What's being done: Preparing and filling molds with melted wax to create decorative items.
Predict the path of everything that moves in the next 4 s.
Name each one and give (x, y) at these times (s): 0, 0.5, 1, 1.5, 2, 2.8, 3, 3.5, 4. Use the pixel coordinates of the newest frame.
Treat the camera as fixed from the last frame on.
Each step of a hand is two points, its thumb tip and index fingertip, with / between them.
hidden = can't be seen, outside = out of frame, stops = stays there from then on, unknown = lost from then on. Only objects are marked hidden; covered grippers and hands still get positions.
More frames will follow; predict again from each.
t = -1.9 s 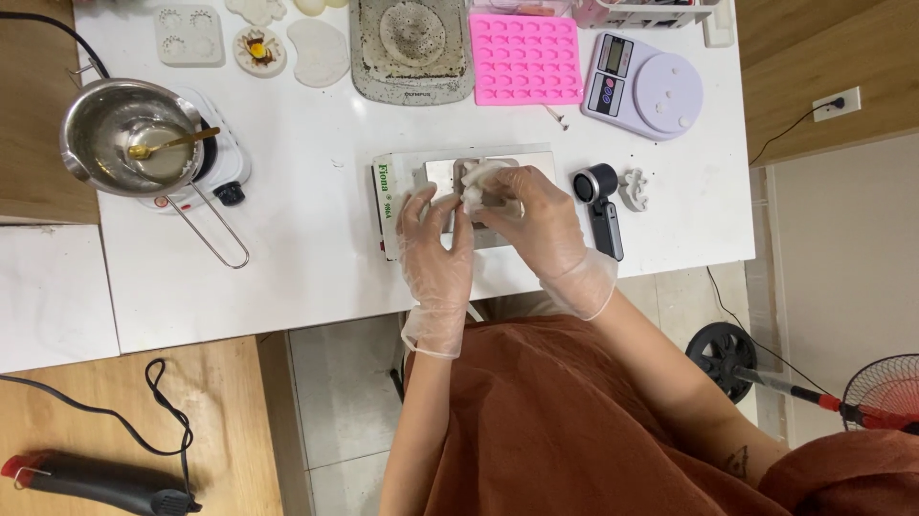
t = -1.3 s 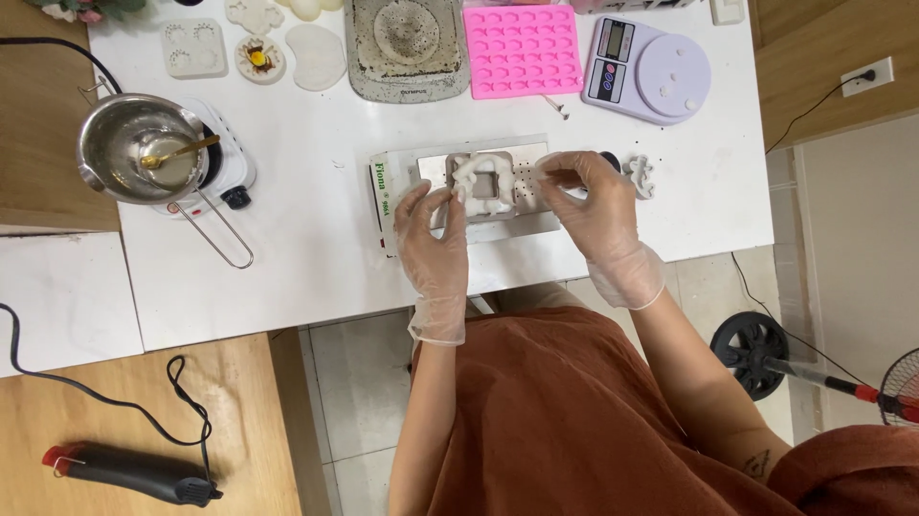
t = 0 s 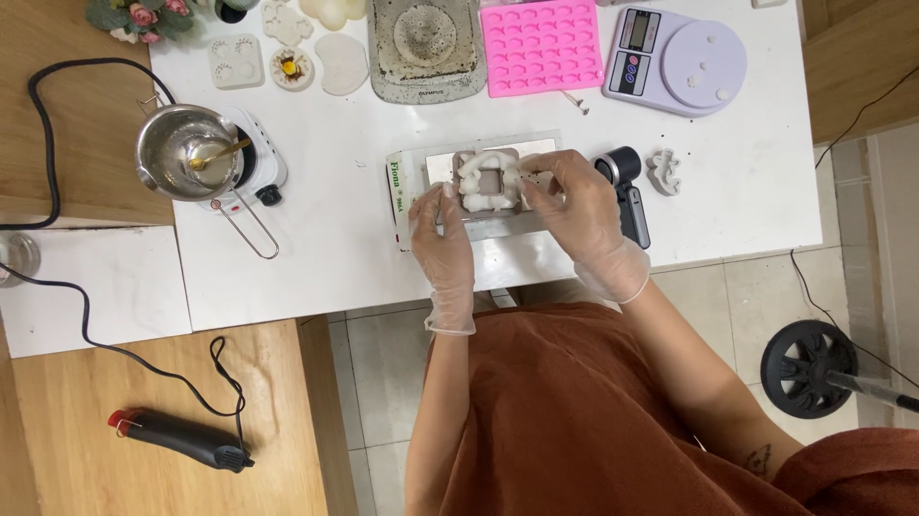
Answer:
small white wax piece: (468, 185) (468, 185) (468, 185) (468, 185) (468, 185) (467, 195) (466, 195) (464, 198) (340, 279)
left hand: (448, 196)/(447, 186) (455, 199)/(452, 186) (445, 195)/(444, 183) (456, 191)/(453, 186) (448, 191)/(444, 188) (431, 213)/(439, 203) (437, 212)/(445, 201) (442, 215)/(442, 200) (311, 267)/(329, 246)
right hand: (520, 187)/(523, 165) (539, 164)/(541, 151) (551, 162)/(542, 145) (545, 165)/(539, 150) (488, 193)/(489, 173) (475, 211)/(479, 192) (472, 209)/(478, 197) (463, 209)/(474, 181) (314, 219)/(312, 183)

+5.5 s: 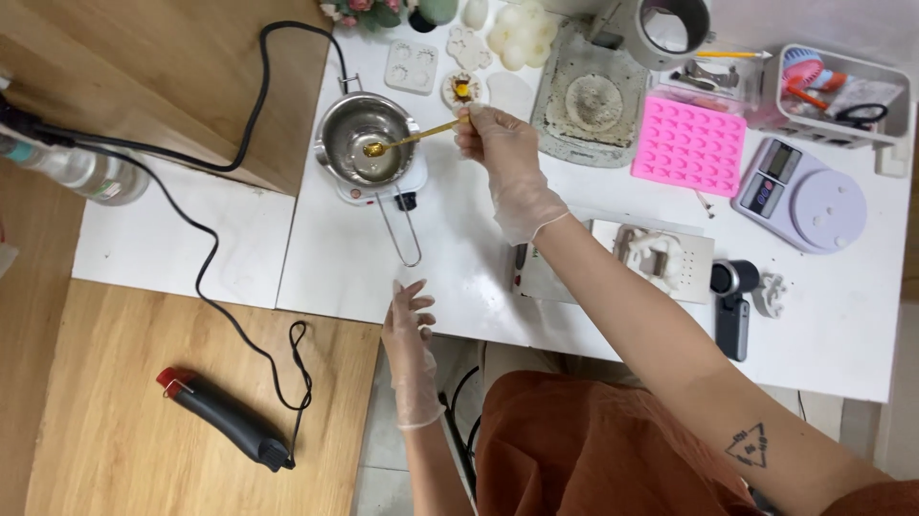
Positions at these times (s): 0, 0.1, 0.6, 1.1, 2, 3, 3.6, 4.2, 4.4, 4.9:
gold long-handled spoon: (418, 135) (459, 131) (693, 245) (722, 291) (558, 195) (441, 134) (730, 284) (740, 303) (739, 304) (738, 316)
left hand: (397, 287)/(425, 285) (400, 297)/(429, 294) (463, 329)/(483, 329) (487, 343)/(504, 342) (461, 355)/(481, 353) (447, 356)/(465, 349) (489, 360)/(505, 355) (503, 367)/(518, 363) stops
right hand: (476, 103)/(460, 113) (525, 102)/(507, 110) (765, 226)/(737, 229) (786, 279)/(756, 278) (634, 158)/(611, 166) (506, 106)/(493, 112) (802, 281)/(775, 280) (801, 306)/(777, 300) (791, 314)/(772, 303) (775, 326)/(765, 313)

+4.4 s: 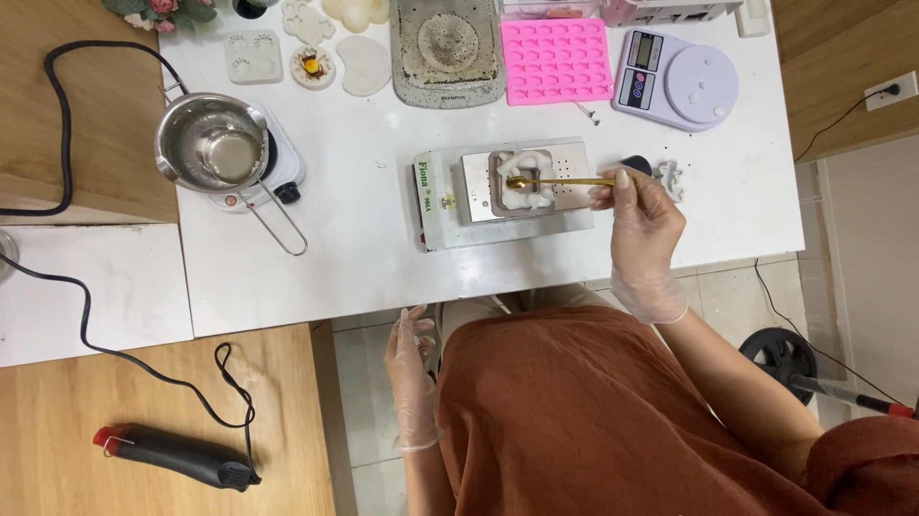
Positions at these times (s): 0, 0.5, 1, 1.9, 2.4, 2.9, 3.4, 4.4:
gold long-handled spoon: (563, 181) (556, 190) (556, 186) (546, 202) (542, 204) (539, 204) (335, 168) (250, 147)
left hand: (404, 316)/(422, 309) (405, 319)/(422, 310) (405, 319)/(422, 311) (407, 320)/(424, 312) (409, 320)/(426, 313) (407, 319)/(425, 311) (396, 319)/(416, 306) (420, 267)/(468, 222)
right hand: (618, 176)/(605, 172) (601, 191)/(594, 182) (597, 192)/(591, 184) (580, 218)/(584, 204) (577, 222)/(579, 211) (574, 222)/(575, 213) (383, 150)/(368, 144) (490, 281)/(485, 244)

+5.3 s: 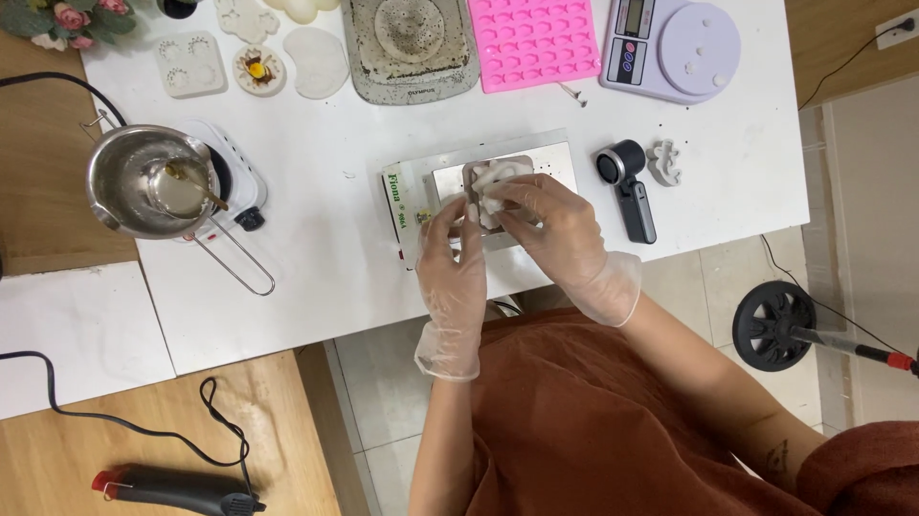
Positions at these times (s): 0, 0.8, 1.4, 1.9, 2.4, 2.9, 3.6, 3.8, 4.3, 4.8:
left hand: (471, 217)/(461, 199) (480, 221)/(473, 204) (482, 215)/(477, 205) (481, 218)/(478, 207) (480, 217)/(475, 204) (502, 209)/(439, 184) (503, 202)/(462, 186) (501, 202)/(459, 184) (480, 206)/(452, 188) (496, 231)/(475, 201)
right hand: (499, 215)/(495, 188) (503, 217)/(494, 199) (508, 212)/(509, 196) (502, 216)/(515, 199) (499, 212)/(513, 196) (554, 171)/(557, 146) (562, 184)/(559, 155) (562, 193)/(559, 169) (562, 204)/(561, 177) (526, 221)/(494, 196)

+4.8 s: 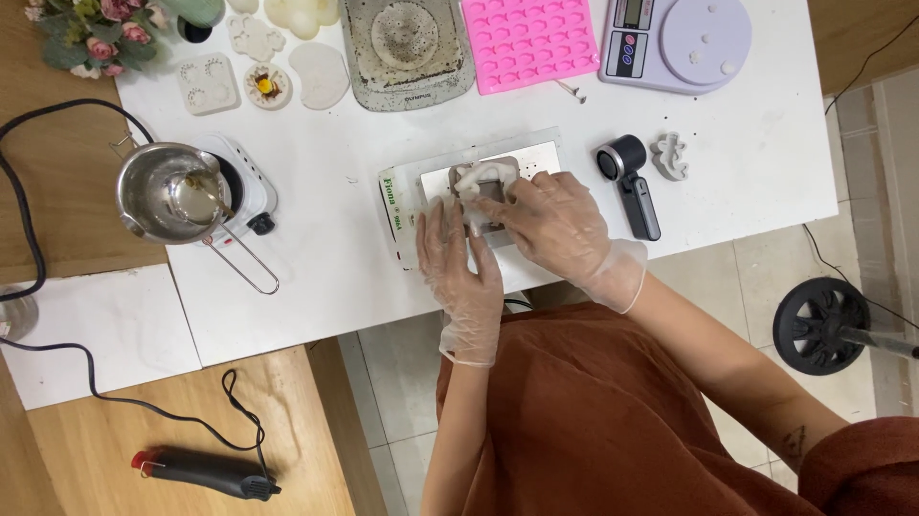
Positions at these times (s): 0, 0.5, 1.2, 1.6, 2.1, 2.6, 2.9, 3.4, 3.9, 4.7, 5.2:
left hand: (474, 230)/(454, 202) (471, 230)/(452, 201) (472, 231)/(456, 203) (472, 228)/(450, 201) (473, 231)/(456, 206) (473, 231)/(453, 204) (473, 230)/(449, 204) (474, 232)/(450, 205) (460, 249)/(437, 220) (466, 253)/(444, 228) (512, 305)/(506, 280)
right hand: (503, 221)/(468, 197) (516, 219)/(468, 193) (512, 221)/(470, 196) (511, 214)/(474, 191) (511, 222)/(471, 196) (509, 221)/(469, 195) (519, 210)/(470, 179) (514, 223)/(472, 202) (494, 249)/(495, 199) (489, 235)/(489, 204) (525, 320)/(529, 291)

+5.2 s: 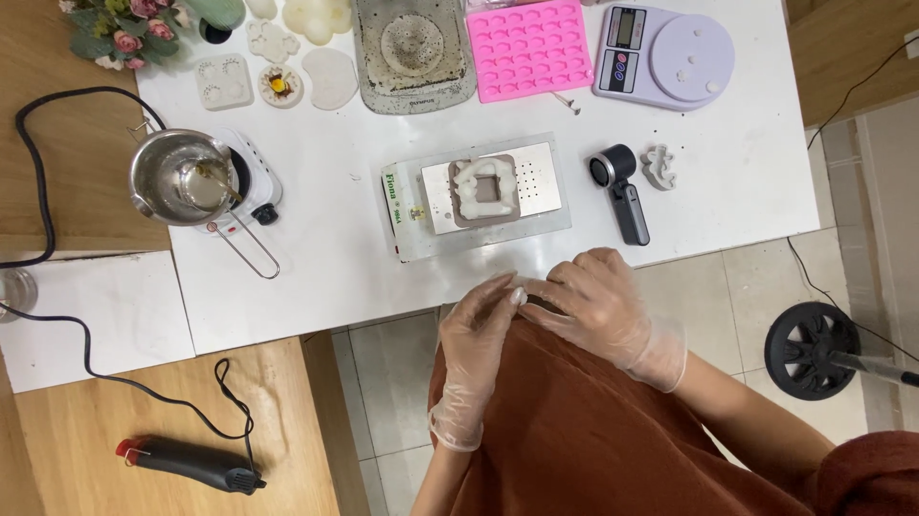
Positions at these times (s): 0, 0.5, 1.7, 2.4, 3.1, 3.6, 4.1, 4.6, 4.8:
black heat gun with red nozzle: (189, 463) (189, 463) (238, 499) (527, 349) (514, 348) (518, 350) (516, 350) (507, 355) (509, 357)
left hand: (516, 296)/(511, 273) (465, 315)/(468, 294) (206, 509)/(259, 485) (498, 374)/(515, 353) (450, 311)/(462, 305) (446, 293)/(458, 290) (460, 331)/(472, 326) (465, 397)/(477, 389) (468, 425)/(479, 417)
right hand: (528, 312)/(532, 283) (490, 336)/(476, 303) (414, 419)/(370, 383) (522, 415)/(493, 359) (529, 319)/(519, 283) (534, 321)/(532, 280) (531, 313)/(529, 270) stops

